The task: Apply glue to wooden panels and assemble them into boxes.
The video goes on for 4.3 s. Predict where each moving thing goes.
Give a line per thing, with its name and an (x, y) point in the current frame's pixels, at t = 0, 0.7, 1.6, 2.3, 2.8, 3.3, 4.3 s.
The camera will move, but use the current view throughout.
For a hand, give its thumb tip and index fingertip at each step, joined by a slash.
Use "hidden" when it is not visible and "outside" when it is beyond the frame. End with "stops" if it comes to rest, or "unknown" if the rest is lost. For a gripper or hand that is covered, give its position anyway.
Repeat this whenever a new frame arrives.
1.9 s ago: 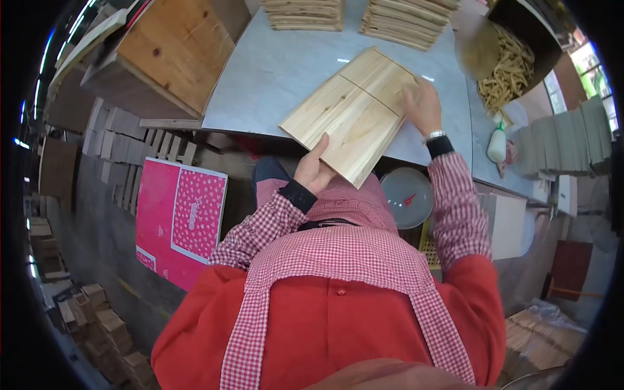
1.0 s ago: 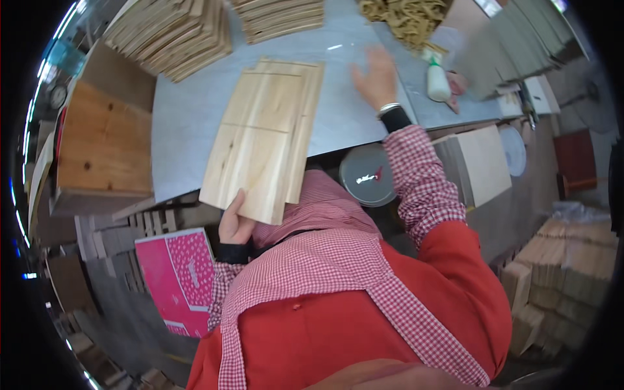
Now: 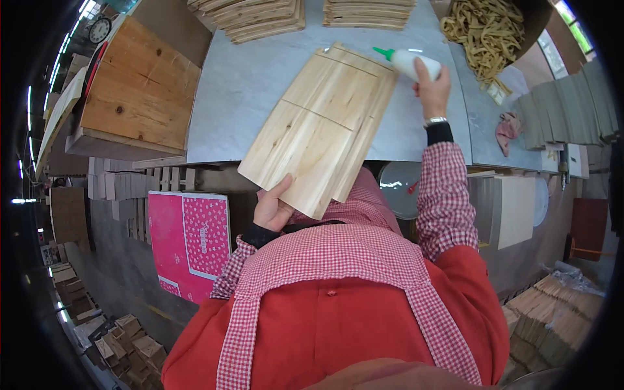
white glue bottle with green nozzle: (413, 64) (390, 49) (355, 52) (326, 105) (356, 131) (414, 139) (409, 129)
grooved wooden panel: (314, 129) (315, 125) hidden (307, 143) (308, 142) (315, 132) (310, 139)
grooved wooden panel: (369, 129) (368, 126) hidden (351, 169) (348, 176) (359, 155) (359, 155)
right hand: (417, 61)/(426, 66) (388, 49)/(403, 37) (355, 55)/(369, 40) (328, 104)/(347, 85) (361, 131)/(373, 109) (422, 138)/(431, 130) (417, 119)/(423, 119)

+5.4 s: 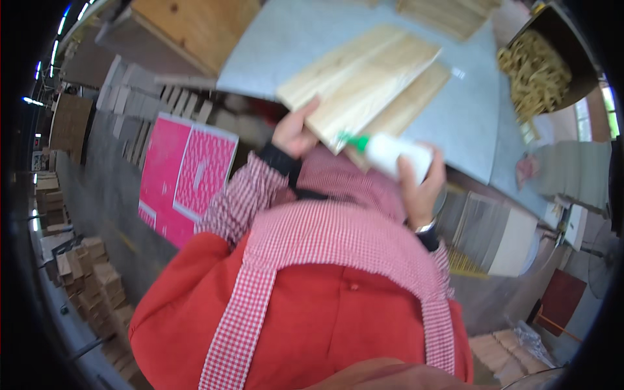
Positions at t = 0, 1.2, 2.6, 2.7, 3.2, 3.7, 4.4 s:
white glue bottle with green nozzle: (396, 157) (473, 139) (467, 126) (474, 116) (473, 98) (441, 143) (419, 162)
grooved wooden panel: (409, 105) (409, 105) (384, 91) (385, 89) (384, 91) (375, 97) (376, 94)
left hand: (317, 98)/(324, 93) outside (340, 114)/(351, 116) (336, 113)/(348, 117) (330, 115)/(342, 119) (332, 109)/(347, 112) (344, 98)/(356, 100)
right hand: (404, 157)/(420, 146) (490, 148)/(483, 145) (473, 124)/(478, 126) (481, 117)/(483, 121) (481, 95)/(484, 104) (450, 138)/(456, 139) (426, 159)/(439, 151)

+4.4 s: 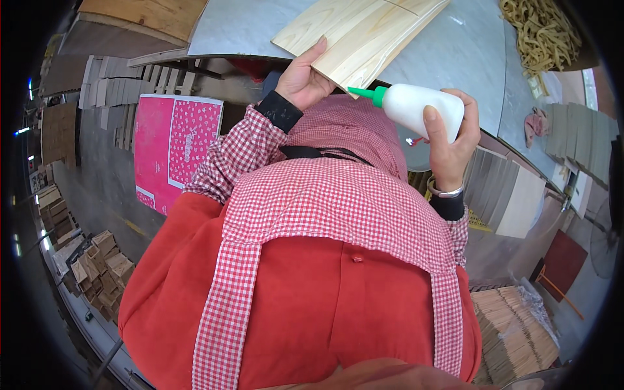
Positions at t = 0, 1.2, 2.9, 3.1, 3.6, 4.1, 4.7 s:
white glue bottle with green nozzle: (419, 110) (485, 73) (505, 91) (519, 87) (525, 119) (498, 64) outside
grooved wooden panel: (359, 31) (250, 28) (240, 28) stops
grooved wooden panel: hidden hidden hidden hidden outside (368, 53) (367, 52)
left hand: (323, 40)/(339, 40) (205, 29)/(192, 40) unknown
right hand: (428, 108)/(444, 98) (507, 86)/(494, 76) (520, 107)/(506, 96) (537, 113)/(522, 100) (547, 142)/(531, 123) (515, 75)/(508, 70) outside

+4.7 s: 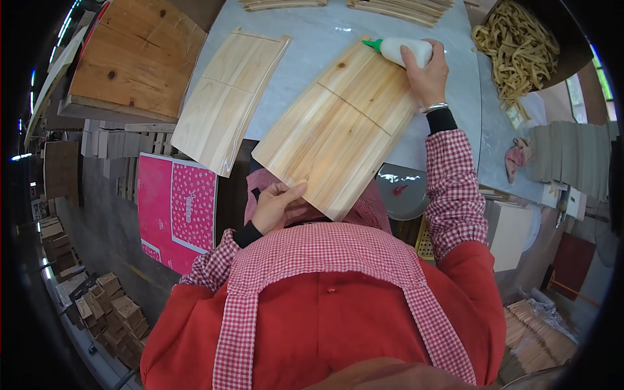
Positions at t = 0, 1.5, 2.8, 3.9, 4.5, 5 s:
white glue bottle with green nozzle: (404, 52) (418, 148) (466, 104) (413, 185) (480, 131) (492, 125)
grooved wooden panel: (341, 127) (332, 137) (337, 126) (333, 114) (335, 113) (315, 93)
left hand: (301, 187)/(297, 187) (298, 185)/(296, 190) (291, 175)/(293, 160) (307, 128)/(320, 116) (283, 156)/(292, 137) (256, 162)/(267, 140)
right hand: (405, 48)/(426, 43) (418, 148)/(437, 132) (477, 103)/(481, 108) (422, 187)/(435, 170) (491, 138)/(493, 133) (504, 135)/(506, 130)

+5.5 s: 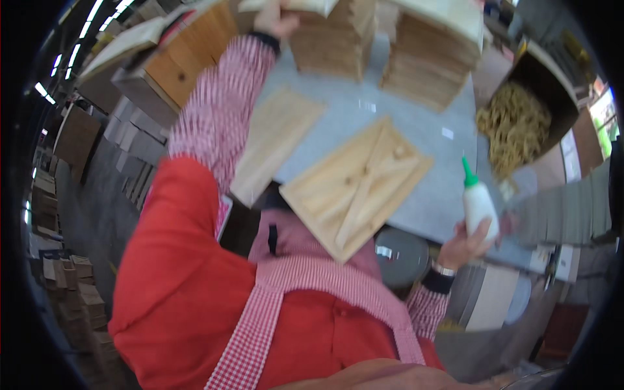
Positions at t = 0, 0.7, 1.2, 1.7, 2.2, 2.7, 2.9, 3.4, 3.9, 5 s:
white glue bottle with green nozzle: (480, 209) (453, 185) (432, 144) (416, 116) (438, 158) (378, 158) (398, 177) (441, 203) (471, 159) (418, 205)
grooved wooden panel with cross brace: (357, 187) (365, 166) (357, 171) (358, 170) (357, 175) (355, 180) (355, 177) (367, 165) (361, 171) (360, 137)
left hand: (290, 12)/outside (335, 218)/(349, 185) (323, 201)/(336, 200) (326, 203)/(337, 201) (324, 204)/(336, 202) (327, 206)/(339, 202) (328, 204)/(340, 200) (330, 194)/(340, 190) (320, 201)/(331, 194) (333, 146)/(347, 142)
right hand: (490, 220)/(489, 215) (483, 199)/(480, 193) (445, 143)/(453, 147) (418, 114)/(435, 111) (450, 158)/(465, 156) (388, 156)/(405, 150) (413, 176)/(429, 168) (452, 205)/(458, 203) (473, 155)/(476, 162) (432, 201)/(443, 192)

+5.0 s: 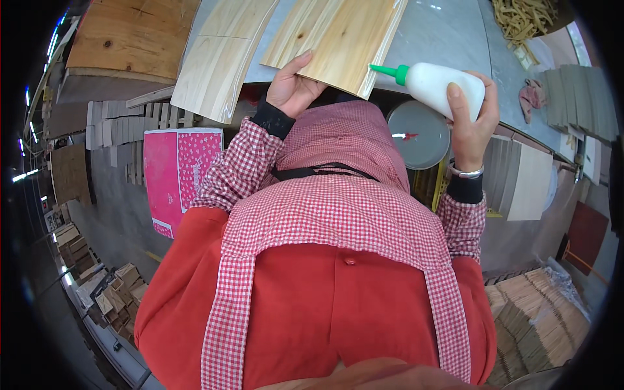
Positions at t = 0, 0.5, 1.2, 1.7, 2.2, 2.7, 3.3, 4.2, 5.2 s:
white glue bottle with green nozzle: (442, 90) (487, 53) (512, 55) (506, 64) (514, 83) stops
grooved wooden panel with cross brace: (336, 34) (336, 34) (331, 25) (299, 24) (273, 36) (213, 45) (196, 54) (316, 47) (234, 66)
pink rag: (531, 97) (531, 97) (531, 97) (525, 88) (530, 65) (346, 64) (279, 53) hidden (529, 129)
left hand: (305, 53)/(322, 44) (292, 82)/(309, 73) (289, 80)/(306, 71) (257, 84)/(273, 73) (240, 99)/(258, 83) (191, 120)/(203, 92) (185, 128)/(195, 104) (303, 105)/(313, 91) (227, 132)/(227, 106)
right hand: (453, 88)/(463, 76) (493, 56)/(496, 58) (511, 56)/(515, 65) (514, 64)/(517, 73) (525, 62)/(525, 55) (348, 96)/(337, 75) (279, 86)/(267, 71) unknown

